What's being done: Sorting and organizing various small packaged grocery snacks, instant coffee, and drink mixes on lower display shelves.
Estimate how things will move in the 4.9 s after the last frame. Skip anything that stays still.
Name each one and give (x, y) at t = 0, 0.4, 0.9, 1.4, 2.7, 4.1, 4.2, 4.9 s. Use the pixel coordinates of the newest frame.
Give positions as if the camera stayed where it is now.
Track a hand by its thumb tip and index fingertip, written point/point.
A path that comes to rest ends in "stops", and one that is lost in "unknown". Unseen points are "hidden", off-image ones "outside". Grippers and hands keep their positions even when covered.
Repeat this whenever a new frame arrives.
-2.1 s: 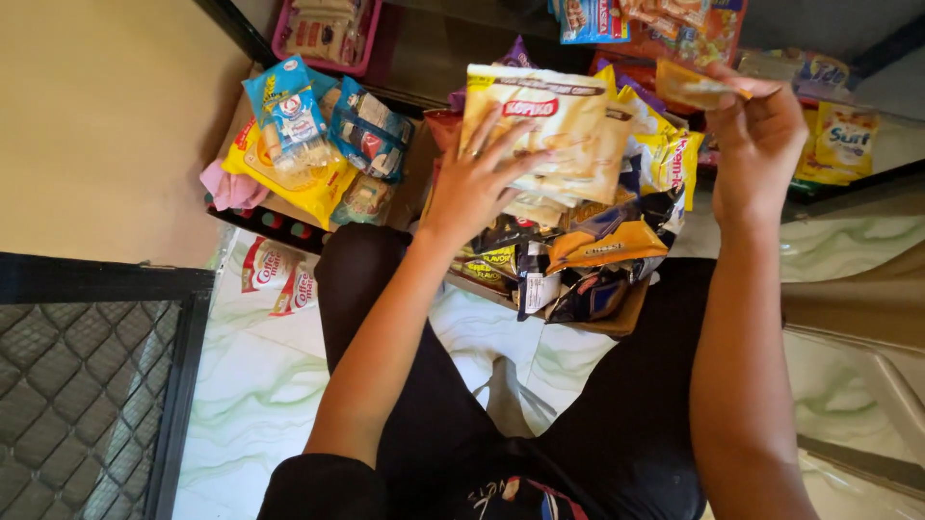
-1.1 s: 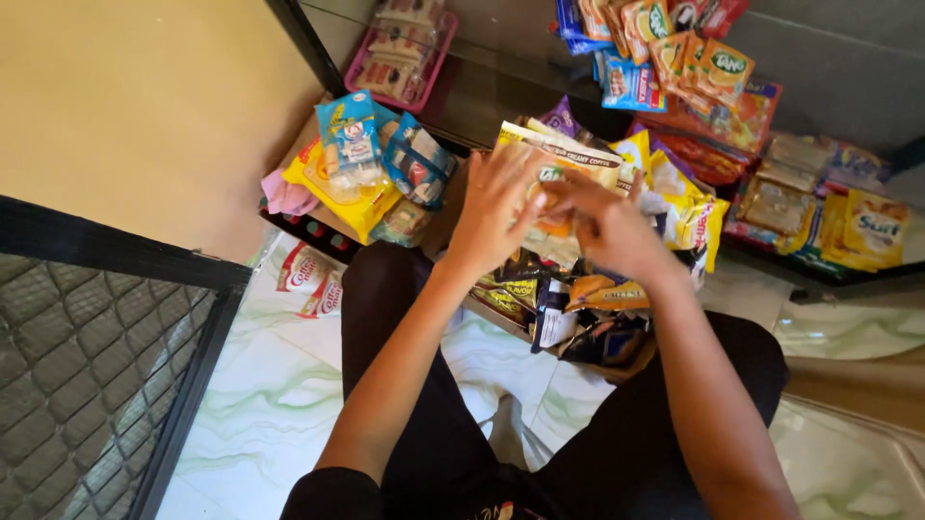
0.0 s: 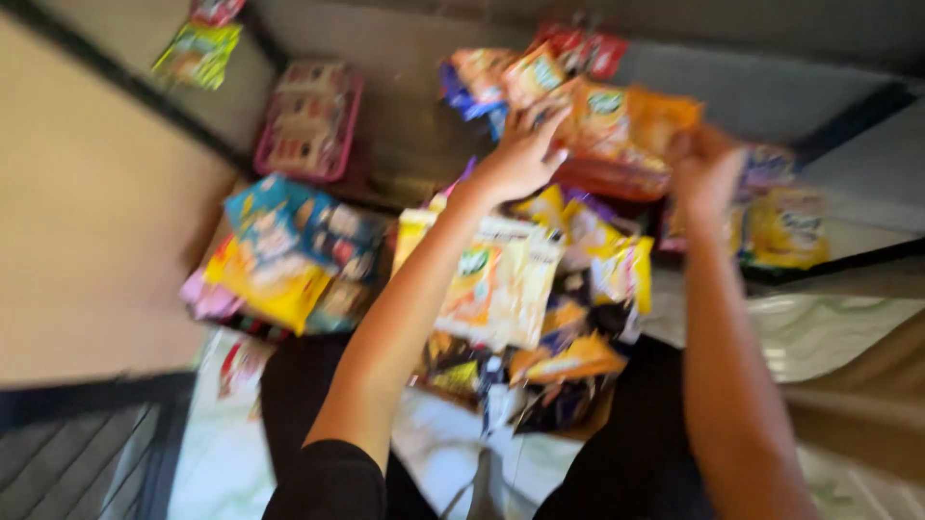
orange Tang sachet: (661, 123) (560, 193) (484, 263) hidden hidden hidden hidden hidden
orange Tang sachet: (598, 118) (598, 118) (598, 118) (634, 113) (495, 270) hidden hidden hidden
orange Tang sachet: hidden hidden hidden hidden (620, 124) (495, 240) (474, 280) (498, 294)
orange Tang sachet: hidden hidden hidden hidden hidden (595, 127) (595, 127) (614, 132)
left hand: (564, 153)/(567, 107) (471, 296)/(442, 232) (480, 274)/(482, 237) (598, 139)/(630, 101) (498, 295)/(491, 263) (479, 284)/(478, 261) (479, 300)/(491, 268) (546, 130)/(557, 127)
right hand: (678, 140)/(674, 144) (585, 209)/(578, 201) (579, 199)/(566, 186) (633, 191)/(659, 127) (541, 218)/(530, 203) (535, 221)/(539, 194) (510, 252)/(508, 215) (570, 175)/(593, 120)

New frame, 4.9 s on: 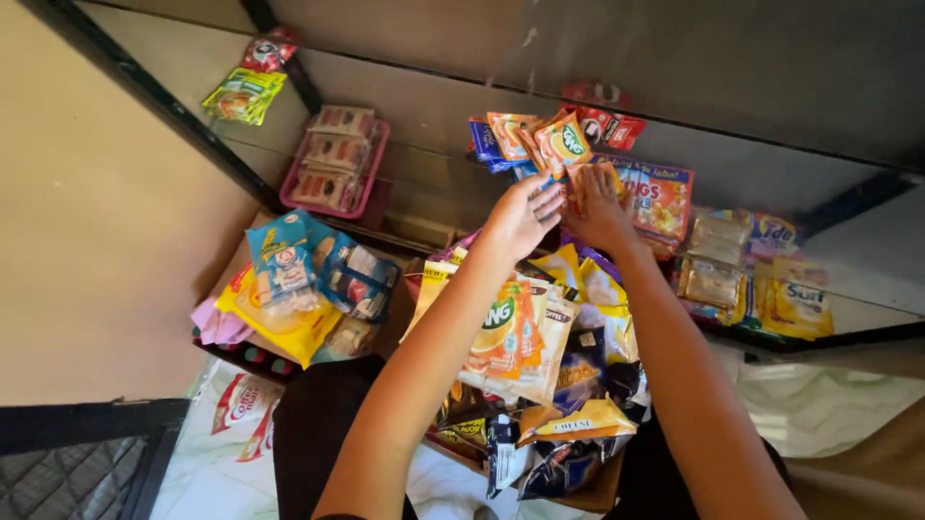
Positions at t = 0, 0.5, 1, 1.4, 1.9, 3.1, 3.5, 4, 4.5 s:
orange Tang sachet: (603, 181) (643, 184) (459, 295) (480, 310) (480, 310) (480, 310) hidden hidden hidden
orange Tang sachet: (564, 142) (564, 142) (564, 142) (564, 142) (550, 139) (568, 278) (478, 297) (468, 296) (454, 289)
left hand: (541, 175)/(551, 174) (496, 294)/(492, 250) (468, 314)/(451, 276) (478, 249)/(472, 211) (525, 172)/(536, 130) (471, 344)/(463, 303) (486, 347)/(462, 290) (486, 345)/(463, 303) (468, 333)/(477, 299)
right hand: (562, 218)/(584, 169) (649, 200)/(647, 175) (488, 311)/(483, 256) (586, 210)/(593, 176) (572, 152)/(569, 134) (584, 291)/(581, 256) (486, 332)/(478, 294) (505, 336)/(516, 279) (507, 349)/(529, 280)

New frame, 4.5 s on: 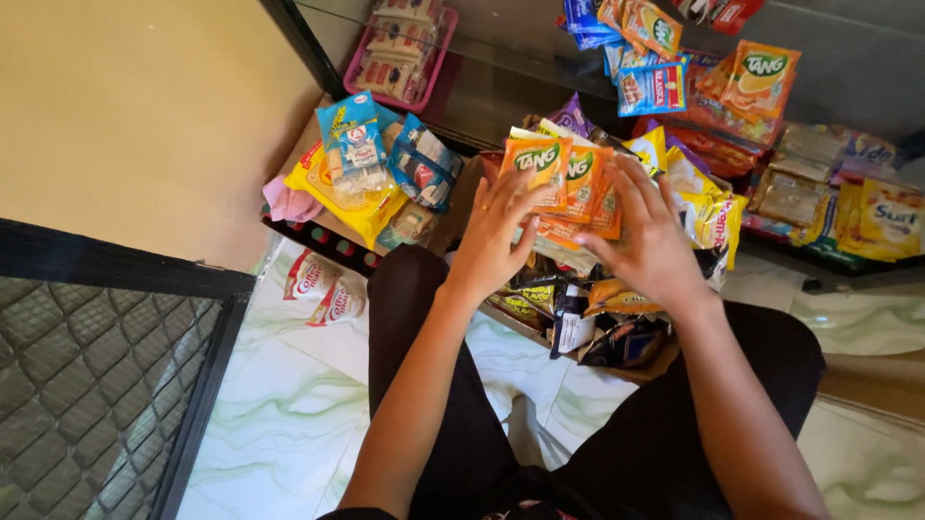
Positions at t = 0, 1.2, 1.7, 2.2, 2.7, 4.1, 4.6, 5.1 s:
orange Tang sachet: (762, 78) (762, 78) (762, 78) (762, 78) (762, 78) (720, 191) (710, 215) (700, 202)
orange Tang sachet: hidden hidden hidden hidden hidden (671, 183) (684, 157) (569, 174)
left hand: (536, 224)/(550, 187) (555, 232)/(568, 197) (544, 228)/(556, 204) (556, 237)/(561, 209) (622, 179)/(630, 129) (656, 191)/(669, 134) (688, 157)/(703, 105) (554, 178)/(564, 132)
right hand: (576, 239)/(607, 169) (610, 213)/(628, 163) (611, 237)/(612, 194) (607, 236)/(602, 200) (709, 170)/(717, 136) (722, 161)/(724, 156) (695, 187)/(694, 165) (675, 203)/(689, 175)

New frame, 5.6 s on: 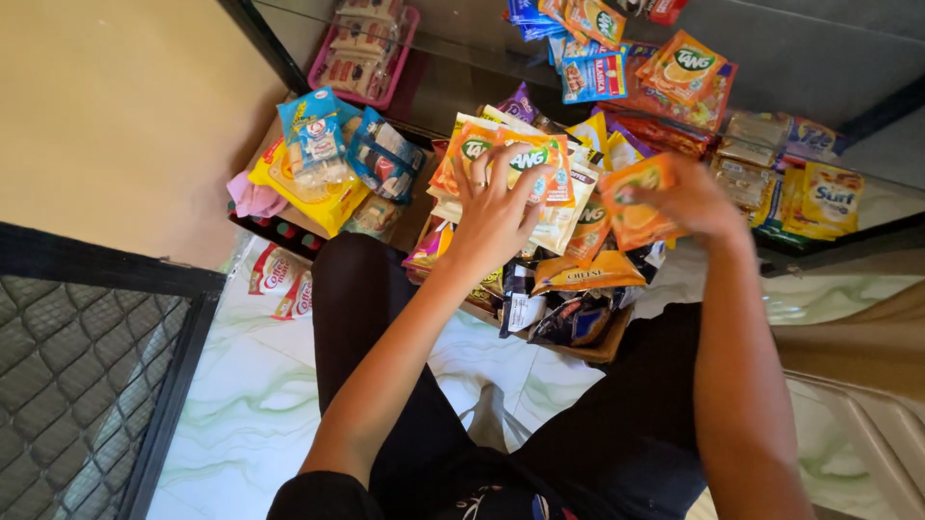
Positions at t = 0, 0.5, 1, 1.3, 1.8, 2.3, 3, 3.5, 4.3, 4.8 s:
orange Tang sachet: (642, 199) (529, 173) (548, 168) (548, 168) (548, 168) hidden hidden hidden hidden hidden
orange Tang sachet: (588, 227) (588, 227) (588, 227) (588, 227) (588, 227) (619, 229) (602, 232) (618, 235) stops
orange Tang sachet: (684, 69) (684, 69) (684, 69) (705, 82) (706, 135) (543, 158) (544, 162) (548, 174) stops
orange Tang sachet: hidden hidden hidden hidden (698, 72) (698, 72) (698, 72) (698, 72) (719, 115) (672, 172)
left hand: (533, 205)/(548, 168) (492, 197)/(499, 150) (536, 160)/(566, 125) (661, 119)/(683, 95) (656, 142)/(667, 113) (549, 226)/(570, 188) (555, 235)/(570, 196) (630, 162)/(648, 111) (667, 139)/(672, 130) (625, 230)/(644, 211)
right hand: (620, 201)/(640, 179) (559, 157)/(566, 135) (664, 133)/(661, 117) (673, 149)/(692, 97) (719, 143)/(711, 140) (603, 261)/(586, 241) (609, 245)/(597, 209) (662, 191)/(667, 167) (703, 147)/(749, 96) (659, 174)/(656, 159)

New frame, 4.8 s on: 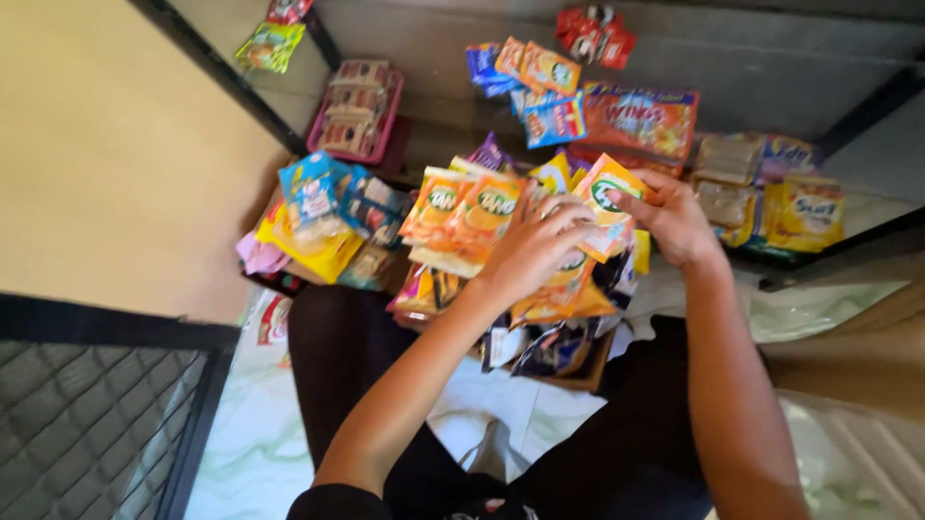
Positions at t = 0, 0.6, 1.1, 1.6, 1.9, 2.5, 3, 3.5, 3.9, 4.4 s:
orange Tang sachet: (607, 198) (496, 196) stops
orange Tang sachet: (551, 69) (551, 69) (551, 69) (549, 80) (575, 73) (557, 235) (576, 254) (576, 254) (576, 254) hidden
blue Alaska milk sachet: (554, 121) (554, 121) (554, 121) (554, 121) (554, 121) (554, 121) (577, 142) (570, 140) (623, 165) (571, 235)
left hand: (582, 253)/(596, 234) (536, 286)/(561, 258) (520, 151)/(520, 105) (533, 102)/(540, 87) (513, 116)/(516, 87) (531, 274)/(546, 252) (571, 149)/(562, 122) (562, 151)/(554, 159) (587, 215)/(600, 193) (531, 288)/(545, 268)
right hand: (615, 194)/(611, 179) (583, 215)/(590, 201) (610, 135)/(611, 120) (568, 105)/(580, 81) (628, 94)/(614, 71) (592, 249)/(560, 233) (625, 168)/(612, 156) (593, 153)/(592, 148) (667, 148)/(664, 133) (595, 216)/(594, 202)

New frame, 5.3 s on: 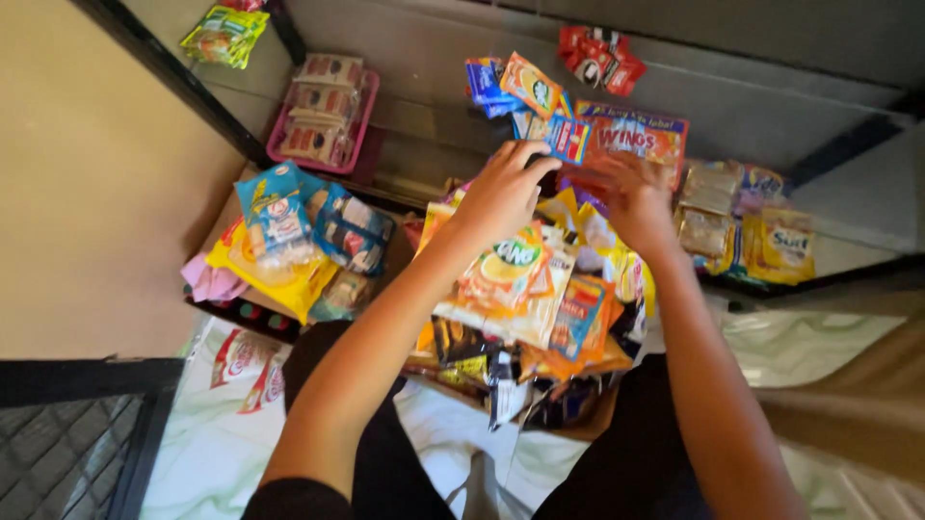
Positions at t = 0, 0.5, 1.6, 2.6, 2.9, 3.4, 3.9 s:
orange Tang sachet: (532, 85) (531, 108) (555, 216) (557, 268) stops
blue Alaska milk sachet: (558, 137) (558, 137) (558, 137) (558, 137) (561, 125) (583, 149) (601, 226)
left hand: (534, 185)/(555, 162) (533, 156)/(547, 106) (479, 309)/(487, 273) (510, 213)/(514, 160) (543, 166)/(572, 121) (557, 155)/(557, 150) (527, 296)/(546, 266)
right hand: (612, 189)/(596, 173) (594, 188)/(577, 151) (578, 179)/(575, 166) (598, 177)/(590, 160) (594, 185)/(585, 156) (588, 173)/(604, 146) (612, 205)/(614, 199)

